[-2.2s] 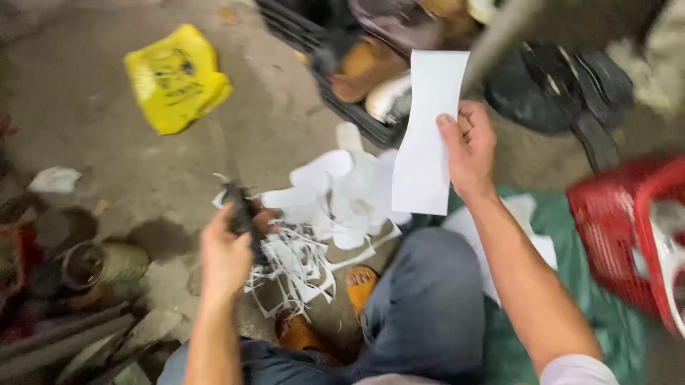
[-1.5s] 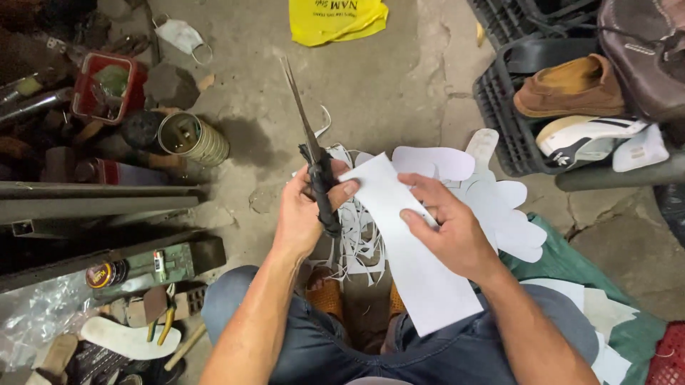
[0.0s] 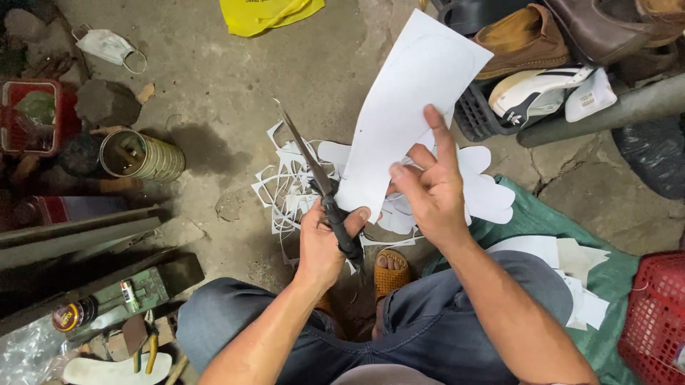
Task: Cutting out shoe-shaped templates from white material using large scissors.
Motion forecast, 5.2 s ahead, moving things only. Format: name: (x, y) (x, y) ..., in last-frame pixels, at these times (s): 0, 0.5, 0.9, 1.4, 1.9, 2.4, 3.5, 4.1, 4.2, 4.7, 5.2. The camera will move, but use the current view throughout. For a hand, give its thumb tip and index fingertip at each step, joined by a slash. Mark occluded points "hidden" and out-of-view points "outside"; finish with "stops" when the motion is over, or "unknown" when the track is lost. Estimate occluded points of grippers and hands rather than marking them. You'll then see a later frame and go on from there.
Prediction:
large scissors with black wrapped handles: (324, 189) (331, 186) (368, 203) (363, 198) (362, 199) (369, 201) stops
white sheet with traced insole outline: (405, 110) (476, 92) (538, 92) (498, 102) (491, 100) (497, 83) (485, 86) (478, 85) (476, 81) (475, 80) (459, 97)
left hand: (371, 206)/(353, 207) (367, 213)/(361, 201) (368, 240)/(371, 218) (368, 237)/(345, 196) (362, 240)/(363, 209) (361, 242)/(363, 224) (368, 245)/(365, 213) (361, 244)/(363, 225) (362, 248)/(362, 222) (360, 248)/(358, 218) (359, 246)/(359, 217)
right hand: (399, 167)/(432, 110) (404, 157)/(472, 91) (440, 140)/(528, 100) (412, 154)/(490, 112) (409, 154)/(485, 109) (418, 151)/(491, 93) (413, 156)/(482, 95) (414, 159)/(474, 94) (418, 159)/(477, 91) (421, 162)/(480, 87) (409, 172)/(464, 95)

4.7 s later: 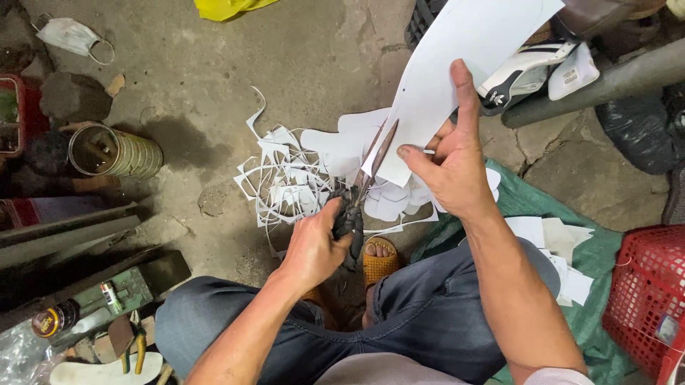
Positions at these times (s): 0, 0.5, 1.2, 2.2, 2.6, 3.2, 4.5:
large scissors with black wrapped handles: (358, 194) (353, 193) (351, 191) (355, 191) (349, 191) (350, 194) (339, 190)
white sheet with traced insole outline: (455, 59) (439, 78) (434, 83) (448, 96) (423, 106) (434, 107) (409, 119)
right hand: (403, 147)/(460, 66) (391, 159)/(444, 75) (385, 162)/(431, 84) (459, 111)/(429, 129) (440, 121)/(416, 141) (442, 119)/(429, 152) (413, 139)/(408, 193)

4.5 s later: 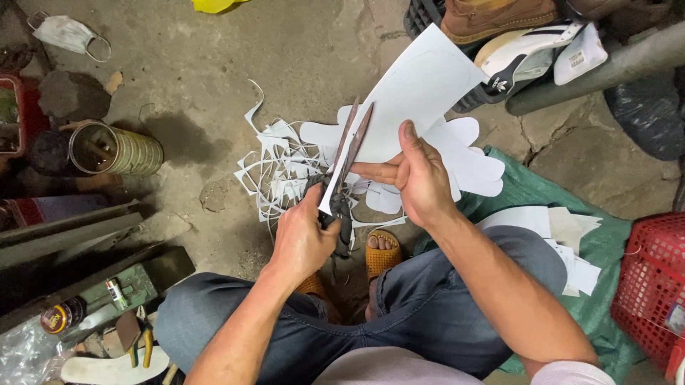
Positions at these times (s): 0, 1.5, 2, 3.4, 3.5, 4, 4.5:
white sheet with traced insole outline: (405, 107) (393, 123) (390, 126) (386, 139) (387, 139) (377, 149) (373, 155)
right hand: (409, 127)/(406, 183) (412, 119)/(405, 138) (408, 117)/(406, 142) (399, 128)/(388, 143) (401, 127)/(390, 142) (391, 138)/(383, 154) (383, 148)/(375, 162)

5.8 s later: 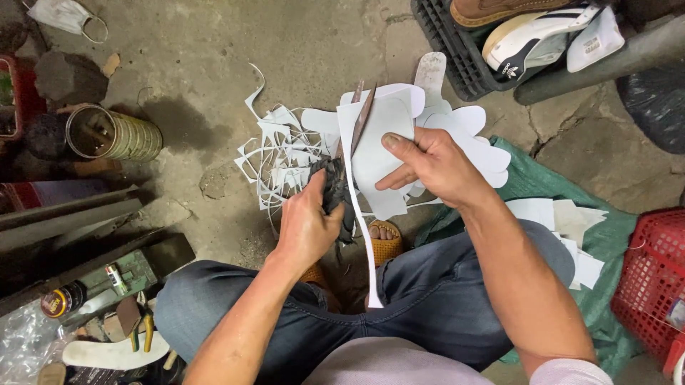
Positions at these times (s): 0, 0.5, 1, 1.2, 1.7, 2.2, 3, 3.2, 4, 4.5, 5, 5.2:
large scissors with black wrapped handles: (341, 161) (350, 167) (354, 168) (351, 167) (351, 167) (354, 168) (356, 169) (353, 169) stops
white sheet with traced insole outline: (378, 147) (398, 140) (407, 135) (401, 140) (394, 147) (403, 145) (404, 153) (402, 153) (411, 157) (406, 159) (397, 161) (397, 161)
left hand: (338, 209)/(329, 177) (340, 212)/(332, 179) (339, 213)/(335, 183) (344, 214)/(336, 181) (344, 213)/(334, 177) (339, 215)/(335, 183) (348, 221)/(341, 184) (346, 223)/(340, 185) (338, 221)/(342, 188) (343, 223)/(337, 185) stops
right hand: (386, 142)/(376, 153) (407, 133)/(400, 136) (405, 135)/(414, 140) (400, 139)/(405, 144) (395, 144)/(399, 149) (404, 146)/(406, 149) (412, 155)/(425, 159) (410, 156)/(426, 160) (422, 155)/(438, 160) (413, 158)/(437, 162) (402, 162)/(426, 165) (403, 163)/(425, 166)

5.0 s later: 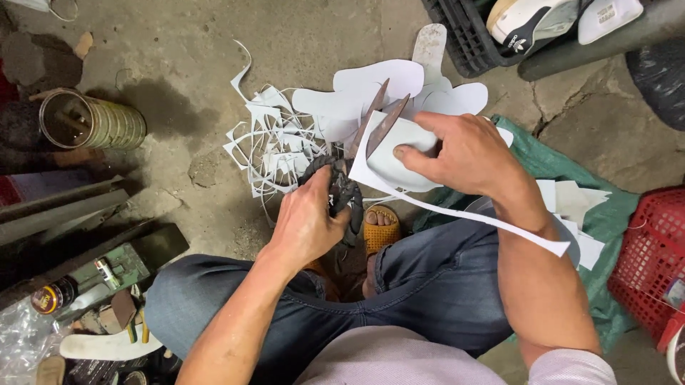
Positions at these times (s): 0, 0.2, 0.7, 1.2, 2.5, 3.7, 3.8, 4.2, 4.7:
large scissors with black wrapped handles: (349, 160) (347, 161) (347, 162) (309, 136) (326, 141) (347, 155) stops
white sheet with traced insole outline: (396, 148) (396, 148) (399, 146) (397, 81) (446, 88) (466, 43) (466, 43) (464, 43) (441, 62)
left hand: (340, 213)/(329, 174) (338, 214)/(330, 175) (331, 213)/(331, 178) (327, 181)/(322, 167) (333, 201)/(321, 165) (339, 206)/(330, 173) (340, 208)/(330, 175) (339, 210)/(327, 173) (333, 206)/(328, 174)
right hand: (401, 149)/(427, 152) (402, 150)/(426, 153) (407, 149)/(421, 132) (372, 126)/(366, 137) (391, 120)/(389, 116) (433, 95)/(425, 89) (431, 91)/(424, 85) (417, 89)/(409, 79) (408, 101)/(400, 93)

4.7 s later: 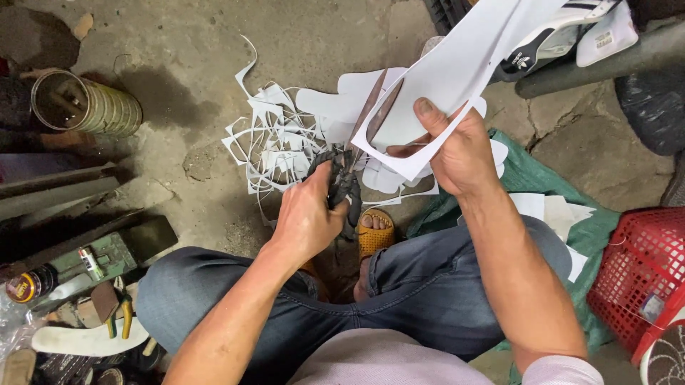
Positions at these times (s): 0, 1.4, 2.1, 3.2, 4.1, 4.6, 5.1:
white sheet with traced insole outline: (455, 70) (436, 71) (432, 76) (414, 86) (415, 99) (410, 101) (407, 100)
right hand: (421, 104)/(413, 96) (414, 109)/(402, 107) (424, 112)/(414, 110) (405, 108)/(402, 122) (433, 98)/(423, 103) (423, 110)/(414, 112) (422, 114)/(411, 108)

